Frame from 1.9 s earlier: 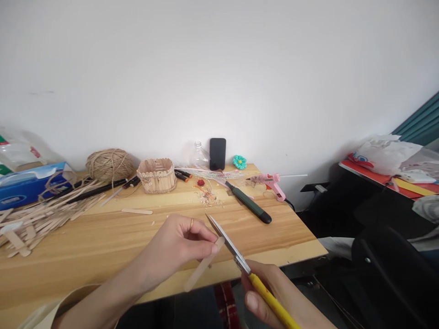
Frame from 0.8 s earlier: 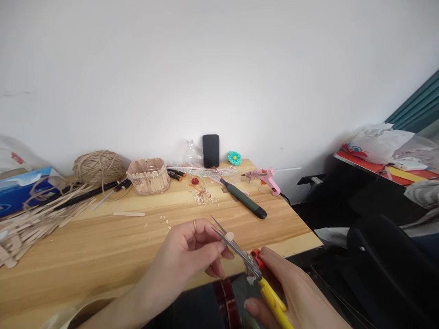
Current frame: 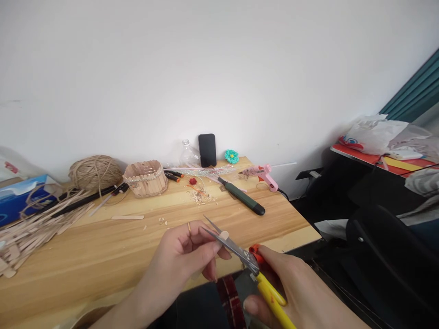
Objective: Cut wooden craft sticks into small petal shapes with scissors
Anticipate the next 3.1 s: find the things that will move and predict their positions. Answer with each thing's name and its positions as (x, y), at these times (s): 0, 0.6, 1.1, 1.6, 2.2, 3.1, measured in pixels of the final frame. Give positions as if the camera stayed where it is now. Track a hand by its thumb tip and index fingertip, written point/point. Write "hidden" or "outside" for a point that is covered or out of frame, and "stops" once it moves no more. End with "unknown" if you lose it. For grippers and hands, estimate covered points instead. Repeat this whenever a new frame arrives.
scissors with red and yellow handles: (250, 263) (244, 258) (247, 263) (245, 265) (246, 265) (235, 253)
left hand: (222, 241)/(224, 247) (223, 236)/(219, 249) (219, 241)/(220, 252) (219, 244)/(217, 257) (218, 244)/(215, 257) (217, 235)/(214, 245)
right hand: (244, 297)/(256, 288) (234, 287)/(243, 288) (237, 293)/(249, 287) (238, 292)/(246, 297) (234, 293)/(245, 294) (222, 277)/(246, 285)

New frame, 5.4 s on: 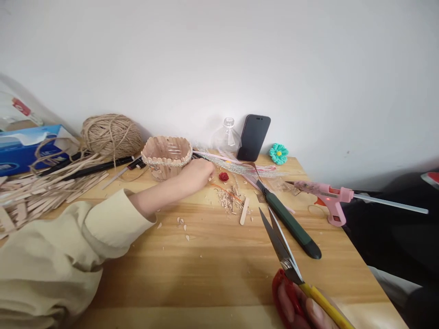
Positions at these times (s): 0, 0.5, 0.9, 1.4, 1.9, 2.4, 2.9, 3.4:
scissors with red and yellow handles: hidden hidden hidden (305, 276) (301, 285) (295, 278) outside outside
small wooden stick tip: hidden hidden hidden (251, 299) (249, 318) (245, 298) (243, 291) (242, 286)
left hand: (211, 177)/(214, 183) (223, 174)/(222, 168) (228, 193)/(225, 193) (255, 304)/(244, 284) (251, 323)/(243, 318) (244, 300)/(239, 305) (248, 295)/(239, 298) (246, 288)/(237, 291)

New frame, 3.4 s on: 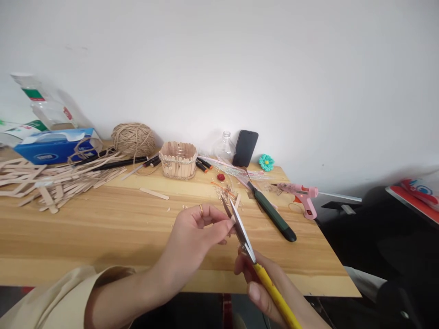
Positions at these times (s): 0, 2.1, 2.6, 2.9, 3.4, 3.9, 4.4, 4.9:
scissors with red and yellow handles: (249, 252) hidden hidden hidden (287, 221) (277, 216) (267, 221) (247, 247)
small wooden stick tip: (233, 222) (233, 228) (232, 227) (231, 217) (235, 228) (240, 237) (233, 230) (229, 215)
left hand: (235, 221)/(230, 226) (233, 228)/(231, 232) (233, 228)/(231, 232) (232, 218)/(228, 221) (236, 225)/(232, 231) (239, 235)/(235, 239) (230, 229)/(229, 235) (228, 215)/(226, 221)

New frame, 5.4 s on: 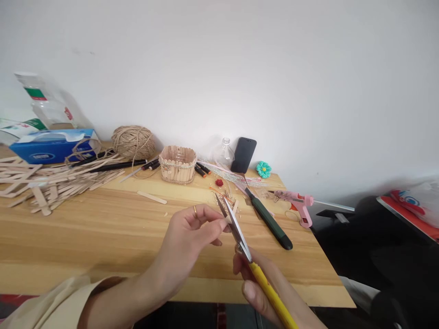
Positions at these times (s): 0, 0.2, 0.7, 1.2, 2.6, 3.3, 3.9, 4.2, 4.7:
scissors with red and yellow handles: (245, 251) (244, 251) (246, 252) (247, 251) (247, 254) (243, 237) (226, 221) (223, 217) (223, 217)
small wooden stick tip: (228, 220) (228, 220) (228, 221) (228, 221) (228, 224) (217, 219) (173, 228) hidden hidden
left hand: (227, 219)/(226, 225) (227, 220)/(227, 226) (226, 221)/(226, 226) (227, 219)/(226, 223) (228, 222)/(230, 227) (218, 217)/(221, 223) (169, 225)/(170, 230) (175, 220)/(177, 227) (171, 207)/(172, 211)
right hand: (238, 276)/(229, 271) (240, 279)/(227, 267) (239, 280)/(249, 284) (233, 274)/(253, 284) (227, 279)/(259, 288) (231, 252)/(253, 268) (232, 236)/(237, 223) (220, 230)/(218, 223) (200, 217)/(195, 220)

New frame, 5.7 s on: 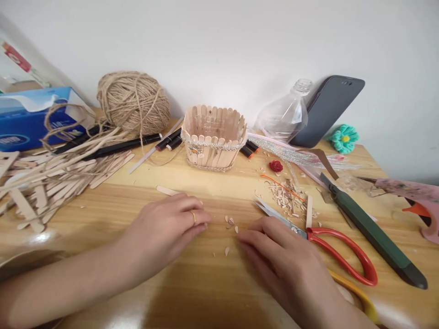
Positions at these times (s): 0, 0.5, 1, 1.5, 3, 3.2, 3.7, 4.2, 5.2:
small wooden petal: (227, 251) (227, 253) (210, 231) (204, 227) stops
left hand: (203, 220)/(211, 223) (200, 213)/(210, 218) (200, 225)/(208, 230) (190, 222)/(199, 230) (185, 245)/(192, 239) (182, 238)/(197, 226) (187, 229)/(195, 233) (197, 224)/(199, 228) (195, 222)/(191, 225)
right hand: (251, 239)/(237, 243) (234, 244)/(232, 258) (217, 233)/(211, 240) (217, 223)/(209, 231) (221, 229)/(211, 233) (221, 229)/(213, 234) (224, 229)/(215, 233) (221, 231)/(216, 238) (214, 231)/(211, 241)

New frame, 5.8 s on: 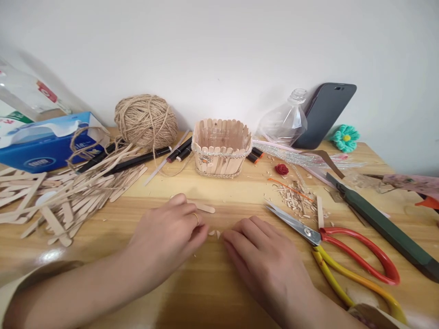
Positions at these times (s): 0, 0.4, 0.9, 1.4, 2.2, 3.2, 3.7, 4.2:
left hand: (204, 223)/(200, 232) (212, 228)/(205, 234) (206, 226)/(203, 235) (207, 227)/(206, 229) (204, 218)/(202, 227) (209, 229)/(206, 236) (206, 230)/(205, 236) (207, 223)/(207, 232)
right hand: (229, 239)/(225, 246) (227, 237)/(224, 246) (227, 240)/(226, 248) (227, 239)/(225, 246) (228, 240)/(229, 249) (223, 231)/(219, 242) (221, 229)/(216, 240) (236, 227)/(230, 231)

